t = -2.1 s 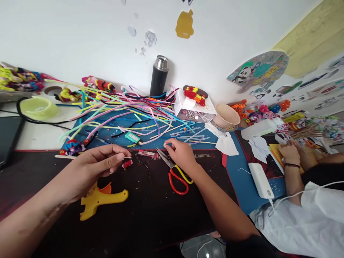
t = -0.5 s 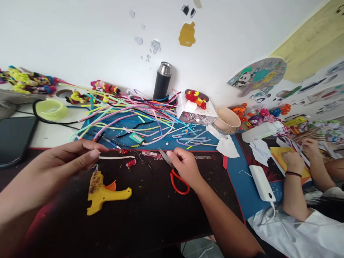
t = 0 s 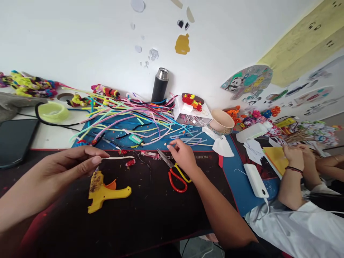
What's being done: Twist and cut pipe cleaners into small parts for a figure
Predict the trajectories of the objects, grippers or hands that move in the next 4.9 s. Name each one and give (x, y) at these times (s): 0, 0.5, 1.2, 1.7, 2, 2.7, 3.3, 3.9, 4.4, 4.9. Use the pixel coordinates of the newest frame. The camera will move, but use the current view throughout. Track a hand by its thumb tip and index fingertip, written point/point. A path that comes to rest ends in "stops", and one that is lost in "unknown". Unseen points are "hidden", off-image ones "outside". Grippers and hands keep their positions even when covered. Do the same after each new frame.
pale cream pipe cleaner: (118, 158) (118, 158) (118, 158) (118, 158) (118, 158) (118, 158) (118, 158) (118, 158) (118, 158) (114, 148)
left hand: (105, 160)/(106, 159) (111, 161)/(110, 161) (117, 166)/(118, 165) (113, 166)/(117, 168) (109, 166)/(113, 168) (110, 167)/(114, 167) (116, 168)/(119, 170) (96, 164)/(100, 162) (111, 154)/(112, 158) (113, 147)/(112, 149)
right hand: (169, 146)/(169, 147) (165, 145)/(166, 144) (166, 145)/(166, 145) (165, 145)/(166, 144) (165, 146)/(166, 144) (166, 145)/(165, 144) (166, 145)/(165, 145) (166, 143)/(165, 142) (156, 155)/(161, 163) (157, 159)/(158, 164)

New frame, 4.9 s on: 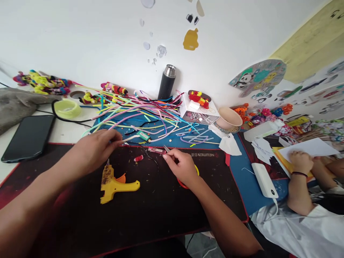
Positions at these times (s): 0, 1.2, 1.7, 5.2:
scissors with red and yellow handles: (180, 172) (185, 172) (184, 169) (164, 174)
pale cream pipe cleaner: (124, 143) hidden (156, 154) hidden
right hand: (165, 156)/(166, 161) (183, 173)/(182, 166) (186, 168)/(176, 171) (150, 175)/(152, 176)

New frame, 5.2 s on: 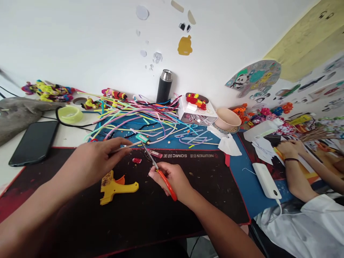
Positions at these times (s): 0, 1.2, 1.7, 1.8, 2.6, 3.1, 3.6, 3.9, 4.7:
scissors with red and yellow handles: (160, 173) (158, 177) (155, 180) (153, 181) (162, 177) (147, 189) (155, 185) (167, 175) (163, 182)
pale cream pipe cleaner: hidden hidden (140, 157) (136, 159) (142, 147) (124, 161) (129, 152) (144, 144) (144, 150)
right hand: (148, 176)/(150, 177) (151, 180)/(150, 180) (148, 181)/(148, 181) (147, 182)/(146, 182) (152, 179)/(150, 176) (143, 191)/(143, 189) (142, 195)/(141, 190) (158, 176)/(155, 176) (151, 187)/(150, 184)

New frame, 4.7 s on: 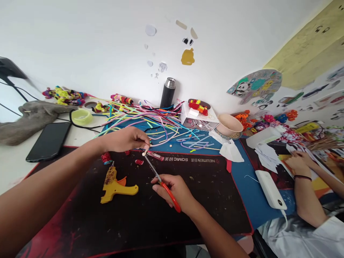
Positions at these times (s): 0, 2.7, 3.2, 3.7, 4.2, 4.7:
pale cream pipe cleaner: (145, 152) (144, 152) (145, 152) (138, 159) (148, 152) (142, 152)
left hand: (149, 148)/(145, 154) (141, 154)/(140, 156) (141, 158)/(142, 163) (143, 160)/(141, 163) (151, 153)/(147, 158) (140, 150)/(138, 153)

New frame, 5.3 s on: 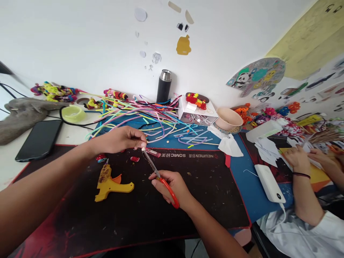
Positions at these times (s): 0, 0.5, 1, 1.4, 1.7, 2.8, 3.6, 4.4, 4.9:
scissors with red and yellow handles: (162, 179) (163, 177) (163, 177) (158, 180) (157, 180) (160, 177) (162, 177) (163, 178) (168, 190)
pale cream pipe cleaner: (143, 148) (144, 147) (145, 146) (140, 149) (137, 152) (143, 147) (144, 148) (139, 143) hidden
left hand: (149, 144)/(143, 149) (146, 147)/(140, 155) (141, 152)/(138, 157) (140, 148)/(138, 156) (144, 151)/(141, 154) (142, 148)/(137, 155) (148, 146)/(143, 152) (146, 146)/(143, 149) unknown
right hand: (150, 182)/(149, 180) (151, 179)/(150, 179) (150, 177)/(149, 176) (147, 183)/(146, 180) (147, 186)/(145, 181) (149, 179)/(147, 178) (151, 180)/(149, 180) (156, 181)/(148, 180) (161, 195)/(156, 197)

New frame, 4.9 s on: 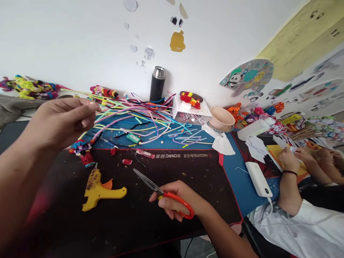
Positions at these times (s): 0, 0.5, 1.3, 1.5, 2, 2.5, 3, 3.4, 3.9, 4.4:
scissors with red and yellow handles: (164, 194) (187, 168) (179, 168) stops
right hand: (157, 200)/(151, 201) (178, 169)/(181, 165) (143, 143)/(143, 147) (136, 136)/(136, 140) (130, 148)/(130, 148) (128, 149)/(132, 148) (131, 147)/(132, 149) (133, 147)/(132, 146) (132, 148)/(132, 150) (130, 152)/(130, 153)

